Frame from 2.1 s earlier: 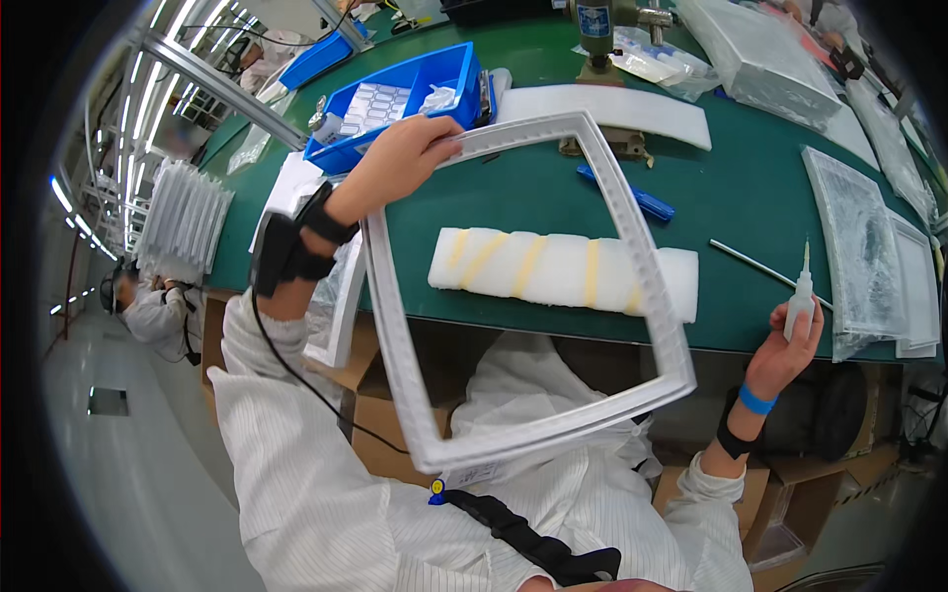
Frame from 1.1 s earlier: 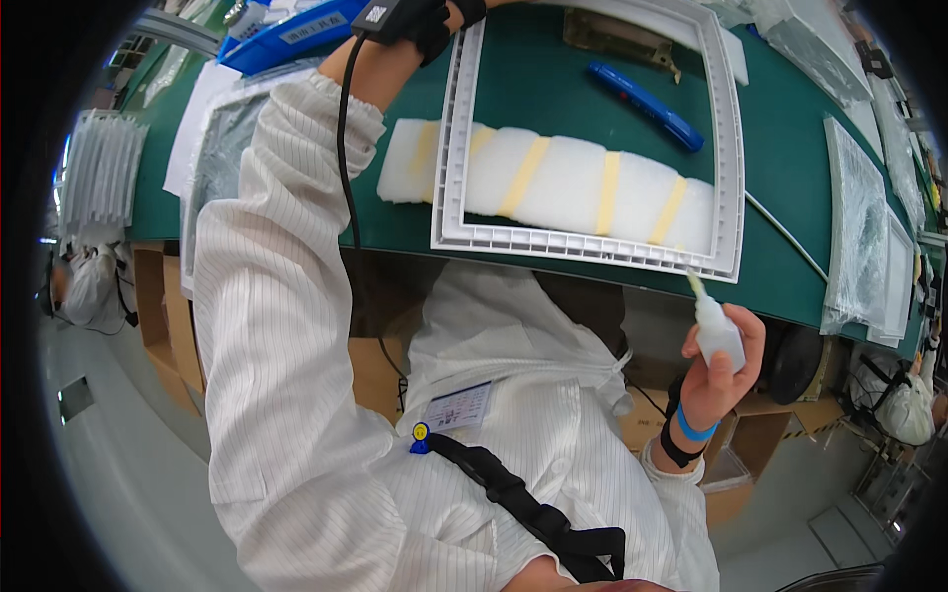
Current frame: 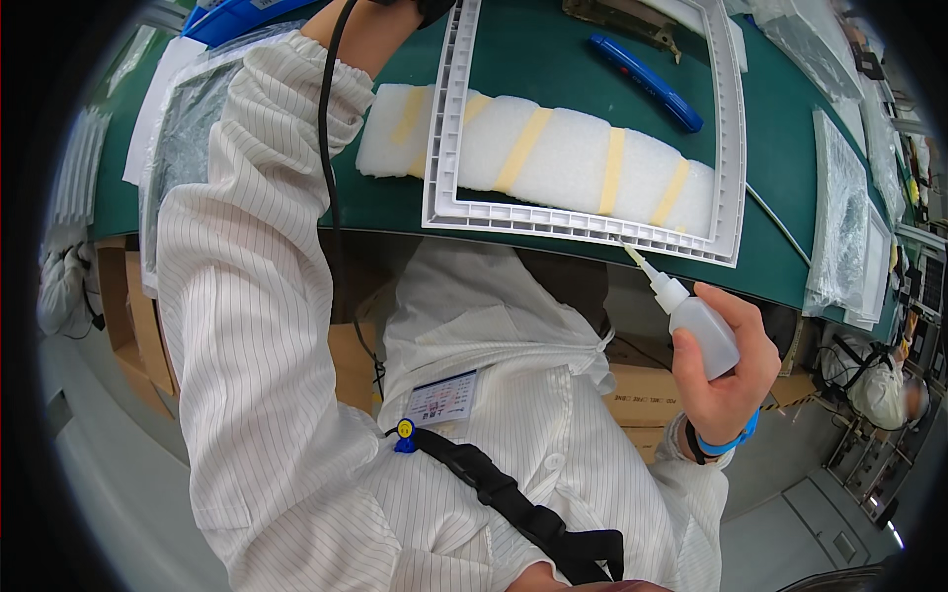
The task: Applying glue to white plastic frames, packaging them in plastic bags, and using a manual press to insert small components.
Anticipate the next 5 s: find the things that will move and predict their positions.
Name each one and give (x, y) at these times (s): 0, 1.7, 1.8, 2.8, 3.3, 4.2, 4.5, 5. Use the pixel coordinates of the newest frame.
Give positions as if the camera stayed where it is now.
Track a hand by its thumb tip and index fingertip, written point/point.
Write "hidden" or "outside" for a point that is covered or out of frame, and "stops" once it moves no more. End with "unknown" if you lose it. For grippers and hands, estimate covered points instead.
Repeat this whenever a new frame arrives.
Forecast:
white plastic frame: (588, 108) (606, 85) (608, 86) (614, 84) (614, 86) (608, 91) (605, 102) (602, 98)
small glue bottle: (699, 329) (788, 126) stops
blue pen-shaped tool: (646, 83) (646, 83) (646, 83) (642, 13) (569, 50) (628, 137) (636, 192) (622, 142)
right hand: (680, 334)/(704, 290) (757, 106)/(758, 86) (714, 99)/(716, 75) outside (558, 42)/(548, 45) (638, 127)/(626, 122) (650, 182)/(640, 172) (642, 139)/(633, 129)

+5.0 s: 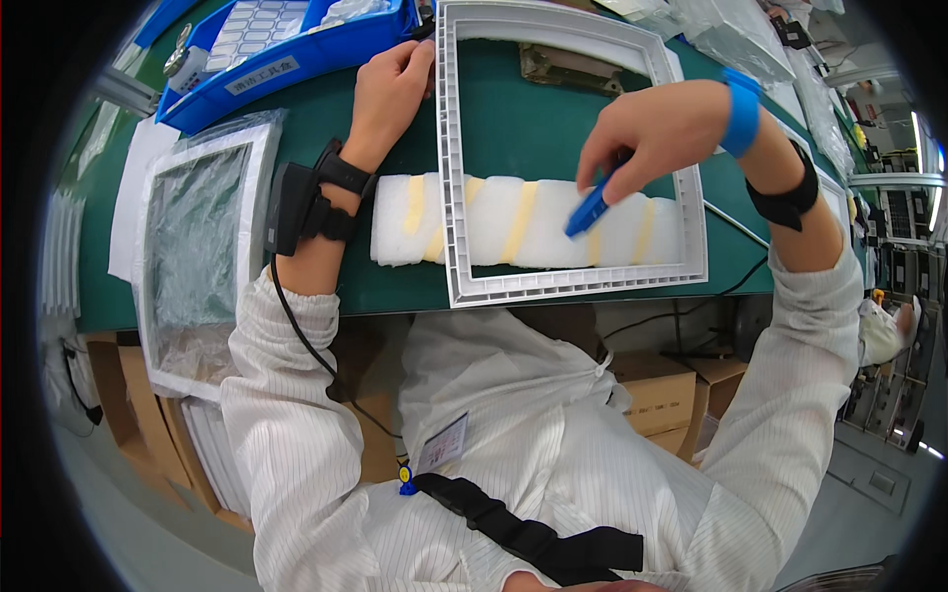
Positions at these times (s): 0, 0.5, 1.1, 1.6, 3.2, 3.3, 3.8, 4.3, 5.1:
blue pen-shaped tool: (595, 201) (614, 168) (622, 148) (585, 132) (576, 135) stops
clear plastic bag: hidden hidden hidden hidden (389, 396) (397, 382) (485, 338) (452, 337) (463, 348)
left hand: (430, 42)/(433, 66) (429, 43)/(433, 71) (440, 49)/(426, 79) (436, 47)/(434, 61) (525, 426)/(516, 422) (523, 418)/(514, 414) (429, 336)/(415, 316) (342, 307)/(343, 291) (349, 346)/(354, 337)
right hand: (612, 196)/(601, 184) (643, 146)/(617, 153) (649, 140)/(639, 145) (596, 116)/(590, 133) (494, 366)/(472, 354) (503, 357)/(484, 348) (551, 311)/(540, 304) (557, 298)/(550, 296) (583, 307)/(576, 303)

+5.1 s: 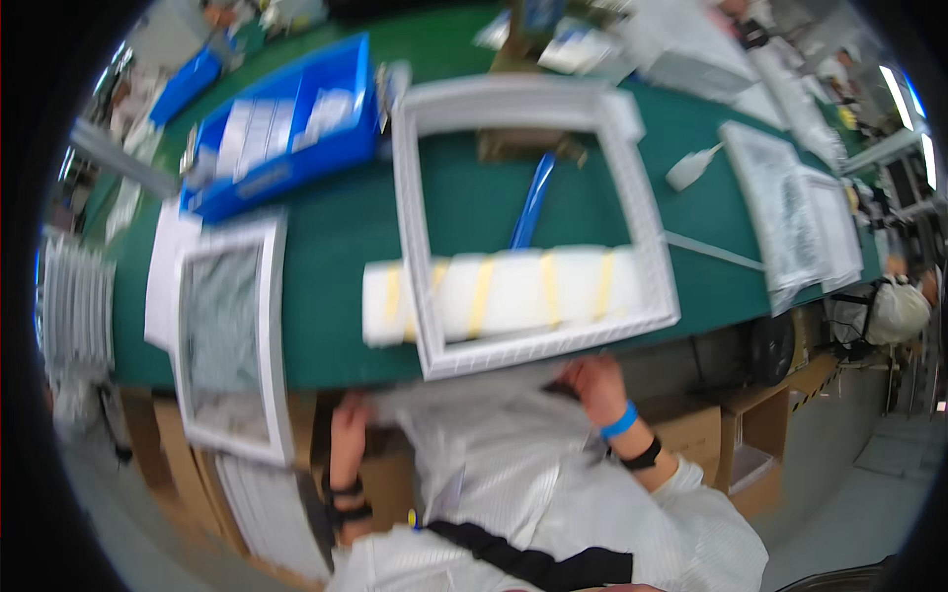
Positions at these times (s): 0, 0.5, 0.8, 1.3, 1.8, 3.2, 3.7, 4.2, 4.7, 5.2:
white plastic frame: (529, 222) (529, 222) (529, 222) (529, 222) (529, 222) (529, 222) (523, 199) (547, 214) (557, 359) (589, 400)
clear plastic bag: (467, 407) (501, 411) (459, 426) (430, 419) (433, 464) (211, 316) (301, 275) (227, 326) (241, 316) (301, 349)
left hand: (365, 409)/(369, 401) (400, 457)/(407, 428) (409, 423)/(414, 415) (404, 479)/(398, 483) (367, 452)/(346, 431) (159, 414)/(174, 397) (276, 403)/(298, 375) (277, 338)/(295, 297) (347, 340)/(363, 270) (449, 363)/(444, 322)
right hand: (579, 359)/(572, 356) (607, 369)/(593, 357) (530, 431)/(511, 423) (527, 428)/(516, 427) (551, 467)/(534, 481) (498, 55)/outside (593, 145)/(617, 116) (657, 179)/(654, 155) (661, 362)/(676, 326) (489, 480)/(471, 471)

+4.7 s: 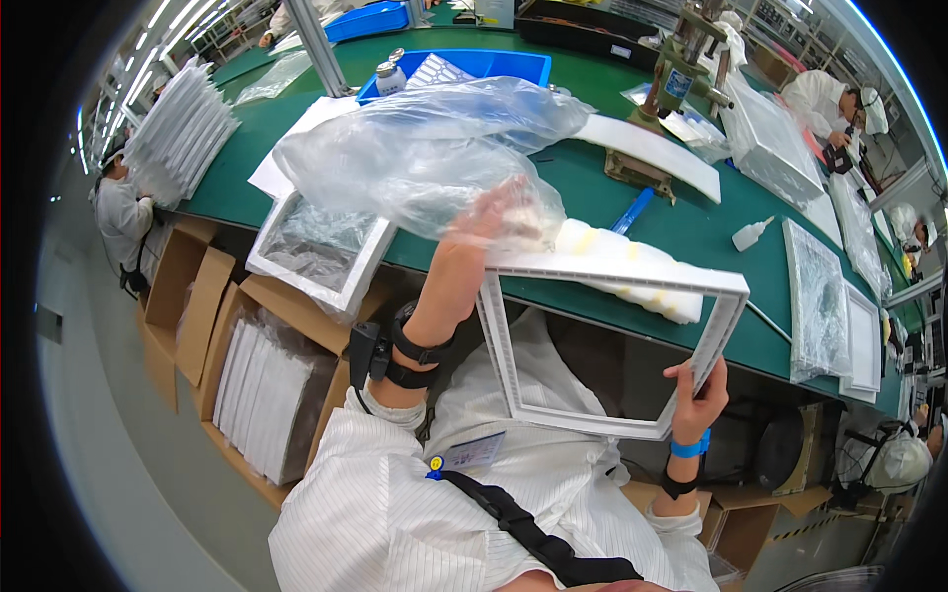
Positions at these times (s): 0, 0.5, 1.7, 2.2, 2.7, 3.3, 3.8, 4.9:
white plastic frame: (604, 349) (627, 374) (612, 343) (617, 344) (626, 335) (618, 335) (631, 381) (620, 323)
clear plastic bag: (430, 160) (445, 214) (620, 217) (607, 216) (604, 210) (603, 242) (648, 334) (625, 308)
left hand: (501, 207)/(522, 183) (546, 274)/(555, 247) (496, 261)/(501, 231) (507, 265)/(506, 245) (491, 248)/(523, 243) (498, 292)/(510, 282) (495, 391)/(506, 382) (500, 264)/(516, 244)
right hand: (691, 365)/(709, 338) (575, 308)/(589, 254) (760, 334)/(741, 310) (736, 333)/(727, 315) (744, 323)/(728, 306) (732, 351)/(715, 340) (673, 436)/(668, 431) (732, 366)/(733, 347)

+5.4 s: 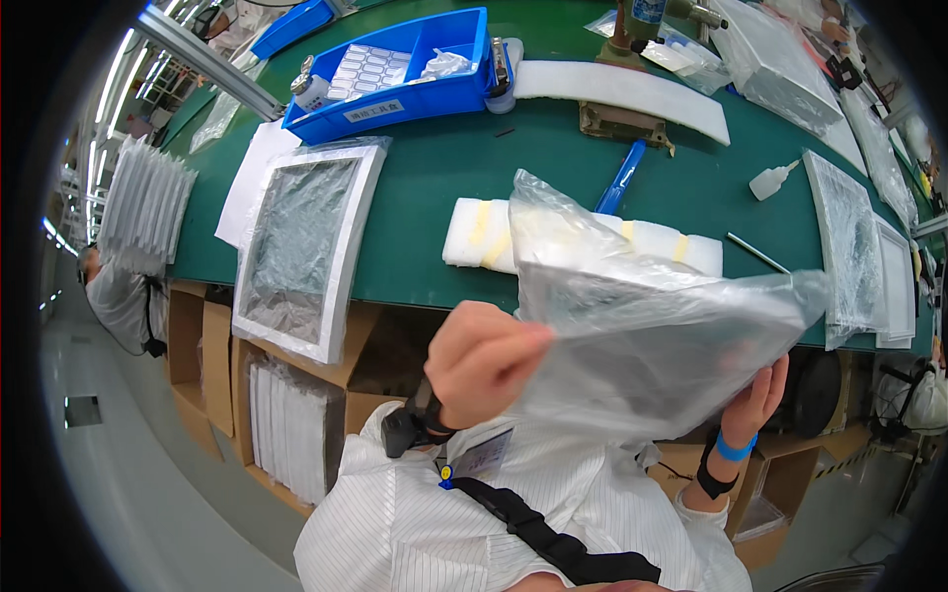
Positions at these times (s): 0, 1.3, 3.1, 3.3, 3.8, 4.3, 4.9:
white plastic frame: (652, 355) (732, 377) (842, 259) (848, 255) (853, 237) (852, 232) (850, 241)
clear plastic bag: (652, 329) (735, 374) (839, 260) (845, 257) (851, 236) (849, 231) (850, 241)
left hand: (542, 332)/(544, 330) (587, 424)/(594, 410) (625, 388)/(635, 391) (625, 387)/(635, 389) (627, 387)/(640, 386) (628, 384)/(639, 384) (642, 382)/(650, 384)
right hand: (765, 367)/(770, 335) (741, 424)/(760, 418) (882, 274)/(883, 278) (894, 267)/(896, 266) (833, 273)/(842, 284) (829, 272)/(841, 278) (838, 273)/(855, 262)

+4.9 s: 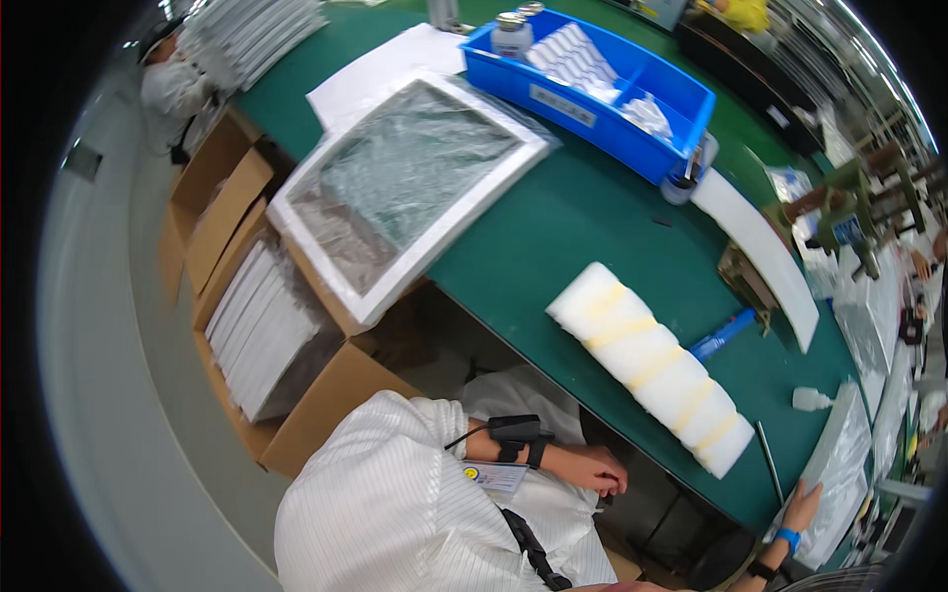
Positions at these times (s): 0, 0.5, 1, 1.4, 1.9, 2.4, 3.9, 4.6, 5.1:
white plastic frame: (403, 185) (403, 185) (404, 172) (262, 127) (466, 125) (614, 479) (635, 452) (662, 447) (647, 440)
clear plastic bag: (406, 184) (406, 184) (404, 172) (263, 132) (466, 133) (621, 476) (551, 199) hidden hidden
left hand: (616, 487)/(620, 491) (515, 390)/(524, 386) (407, 278)/(399, 249) (269, 283)/(250, 264) (290, 416)/(306, 376) (523, 397)/(536, 350) (463, 264)/(441, 241) (327, 309)/(329, 302) (464, 378)/(482, 361)
right hand: (804, 482)/(822, 481) (758, 469)/(761, 450) (703, 463)/(697, 448) (695, 445)/(689, 432) (741, 431)/(754, 354) (723, 528)/(742, 495) (790, 495)/(781, 464) (791, 472)/(765, 426) (714, 499)/(699, 471)

